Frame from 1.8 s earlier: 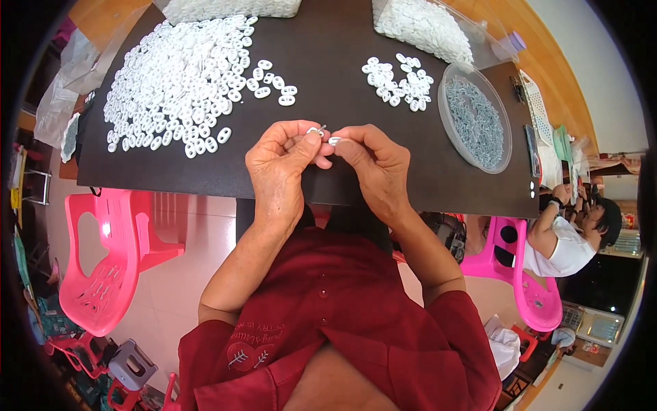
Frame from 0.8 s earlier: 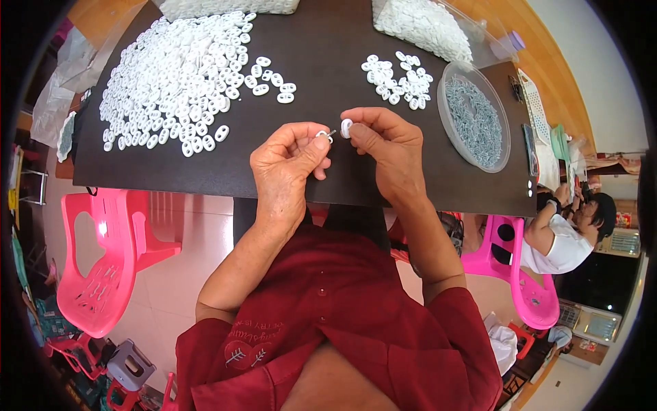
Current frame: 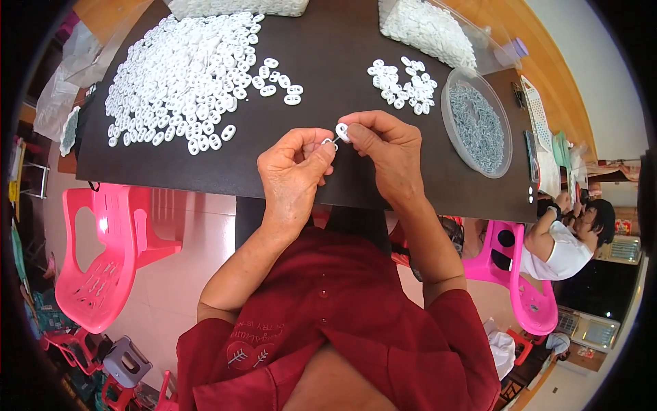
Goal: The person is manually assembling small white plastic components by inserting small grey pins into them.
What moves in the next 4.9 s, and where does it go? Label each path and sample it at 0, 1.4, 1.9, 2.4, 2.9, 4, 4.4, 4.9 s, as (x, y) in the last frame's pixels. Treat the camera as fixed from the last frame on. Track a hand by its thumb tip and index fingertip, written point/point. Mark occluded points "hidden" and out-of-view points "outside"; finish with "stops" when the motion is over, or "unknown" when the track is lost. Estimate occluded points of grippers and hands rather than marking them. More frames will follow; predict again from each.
white oval two-hole shell: (343, 132) (336, 134) (330, 139) (329, 137) (329, 136) (327, 137) stops
left hand: (332, 145)/(331, 138) (328, 145)/(325, 131) (329, 145)/(325, 129) (326, 143)/(324, 124) (321, 139)/(324, 125) (314, 141)/(317, 128) (314, 146)/(316, 128) (317, 148)/(317, 125)
right hand: (350, 129)/(344, 121) (344, 132)/(337, 124) (342, 138)/(334, 132) (337, 141)/(332, 128) (334, 151)/(335, 126) (328, 153)/(335, 124) (328, 156)/(333, 128) (328, 156)/(335, 131)

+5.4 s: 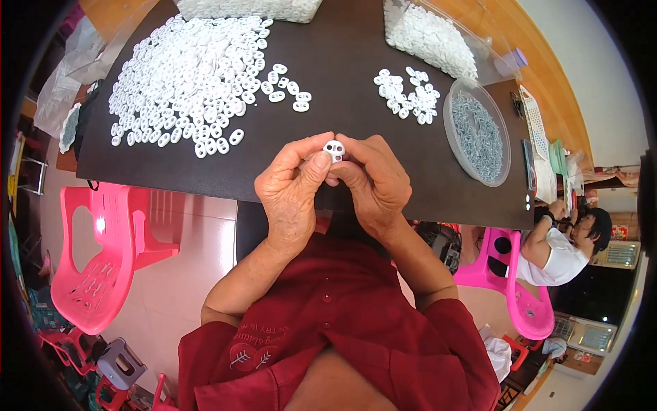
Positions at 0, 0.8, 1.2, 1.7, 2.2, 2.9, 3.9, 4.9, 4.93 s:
small white plastic insert: (334, 157) (324, 154) (326, 155) (325, 157) (328, 164) (369, 132) hidden hidden hidden
white oval two-hole shell: (334, 148) (324, 146) (326, 148) (325, 152) (328, 161) (369, 132) hidden hidden hidden
left hand: (326, 156)/(328, 138) (314, 147)/(320, 138) (313, 153)/(320, 137) (314, 157)/(320, 143) (318, 163)/(322, 151) (336, 146)/(340, 128) (374, 103)/(395, 84) (359, 118)/(366, 111) (359, 118)/(366, 109)
right hand: (335, 164)/(342, 138) (328, 157)/(332, 138) (328, 158)/(330, 144) (325, 159)/(330, 147) (329, 166)/(337, 152) (383, 135)/(386, 127) (477, 95)/(478, 90) (476, 132)/(478, 124) (477, 132)/(478, 124)

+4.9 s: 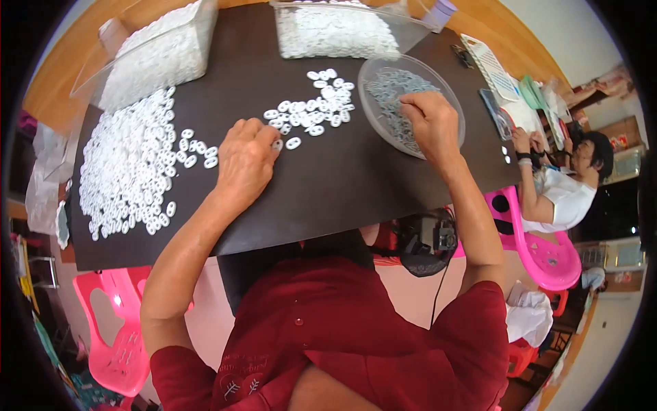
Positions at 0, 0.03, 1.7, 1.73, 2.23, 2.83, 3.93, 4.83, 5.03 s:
small white plastic insert: hidden hidden hidden hidden (266, 171) (260, 180) (253, 181) (251, 189) (249, 186)
small grey metal pin: hidden hidden hidden hidden (276, 170) (266, 179) (260, 179) stops
left hand: (272, 147)/(273, 139) (271, 147)/(272, 137) (282, 132)/(286, 122) (283, 133)/(286, 122) (262, 168)/(268, 170) (255, 176)/(262, 179) (251, 180)/(257, 178) (249, 187)/(253, 186) (246, 185)/(251, 183)
right hand: (406, 107)/(404, 99) (408, 107)/(406, 98) (390, 121)/(386, 113) (385, 125)/(380, 117) (285, 169)/(281, 154) (273, 181)/(268, 163) (266, 182)/(263, 170) (274, 180)/(270, 175) (296, 139)/(290, 130)

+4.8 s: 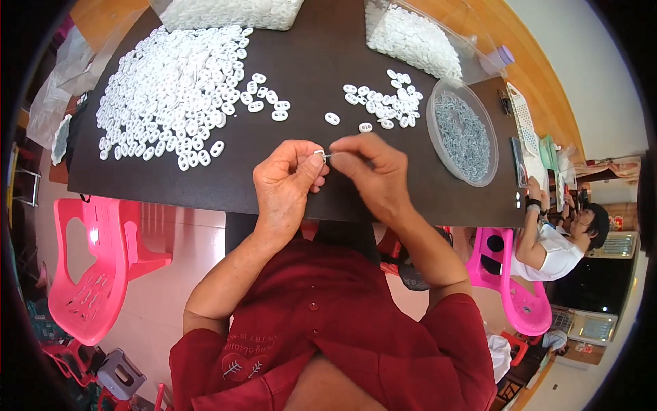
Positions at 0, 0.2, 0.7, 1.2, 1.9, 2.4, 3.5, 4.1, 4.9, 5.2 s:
small white plastic insert: (319, 155) (317, 151) (318, 151) (318, 147) (314, 152) (313, 150) (308, 151) (307, 149) (307, 155) (307, 158)
white oval two-hole shell: (365, 127) (365, 127) (365, 127) (353, 135) (325, 140) (322, 139) (311, 144) (309, 141) (308, 146) (307, 151)
left hand: (319, 153)/(321, 153) (316, 150)/(320, 150) (315, 149)/(319, 148) (317, 145)/(320, 141) (313, 152)/(317, 146) (314, 150)/(316, 142) (306, 150)/(306, 133) (302, 147)/(304, 129) (297, 152)/(299, 133) (294, 157)/(300, 143)
right hand: (341, 155)/(339, 148) (370, 125)/(368, 114) (376, 130)/(370, 122) (354, 142)/(356, 130) (332, 141)/(329, 130) (329, 140)/(326, 129) (321, 145)/(315, 136) (315, 157)/(311, 129) (311, 162)/(310, 136) (312, 161)/(311, 139)

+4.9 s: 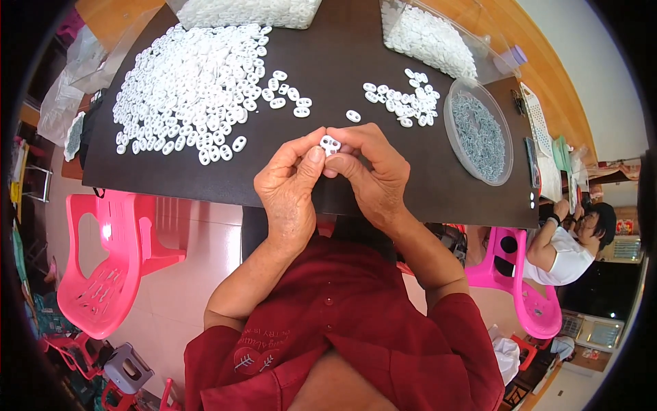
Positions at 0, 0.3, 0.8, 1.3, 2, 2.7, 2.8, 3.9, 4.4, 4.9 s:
small white plastic insert: (328, 151) (329, 155) (329, 156) (325, 161) (326, 168) (353, 143) (389, 127) hidden hidden hidden
white oval two-hole shell: (331, 143) (330, 147) (330, 147) (326, 152) (326, 164) (353, 142) (389, 126) hidden hidden hidden
white oval two-hole shell: (353, 116) (353, 116) (353, 116) (353, 116) (353, 116) (353, 116) (353, 116) (323, 98) hidden hidden
left hand: (319, 149)/(321, 130) (316, 153)/(322, 140) (313, 150)/(321, 139) (308, 157)/(316, 142) (312, 166)/(318, 157) (331, 140)/(336, 127) (343, 129)/(349, 115) (326, 93)/(329, 97) (338, 147)/(344, 140) (323, 141)/(325, 136)
right hand: (333, 159)/(332, 132) (334, 158)/(333, 136) (330, 160)/(338, 135) (325, 162)/(331, 142) (325, 170)/(332, 154) (358, 146)/(363, 138) (393, 131)/(397, 122) (470, 30)/(472, 24) (367, 89)/(361, 82) (288, 83)/(293, 83)

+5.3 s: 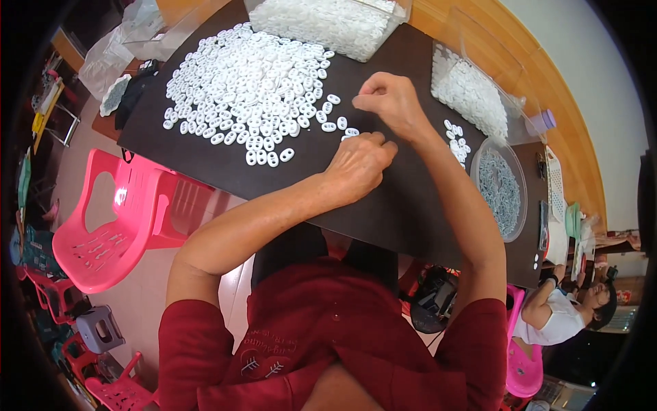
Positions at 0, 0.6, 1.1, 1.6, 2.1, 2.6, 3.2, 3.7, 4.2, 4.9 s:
small white plastic insert: hidden (413, 158) (414, 169) (411, 185) (408, 200) (405, 200) (408, 193) (402, 190) (397, 190) (392, 190)
left hand: (374, 162)/(381, 158) (406, 165)/(406, 153) (404, 164)/(404, 162) (402, 194)/(401, 193) (399, 197)/(399, 194) (396, 197)/(396, 194) (402, 191)/(405, 189) (396, 188)/(400, 185) (393, 187)/(395, 188) (391, 191)/(393, 189)
right hand: (358, 100)/(363, 98) (411, 157)/(412, 151) (409, 177)/(414, 174) (493, 165)/(491, 159) (492, 167)/(491, 159) (474, 150)/(476, 154) (475, 183)/(477, 177) (406, 199)/(411, 185) (402, 199)/(406, 184) (396, 193)/(398, 180)

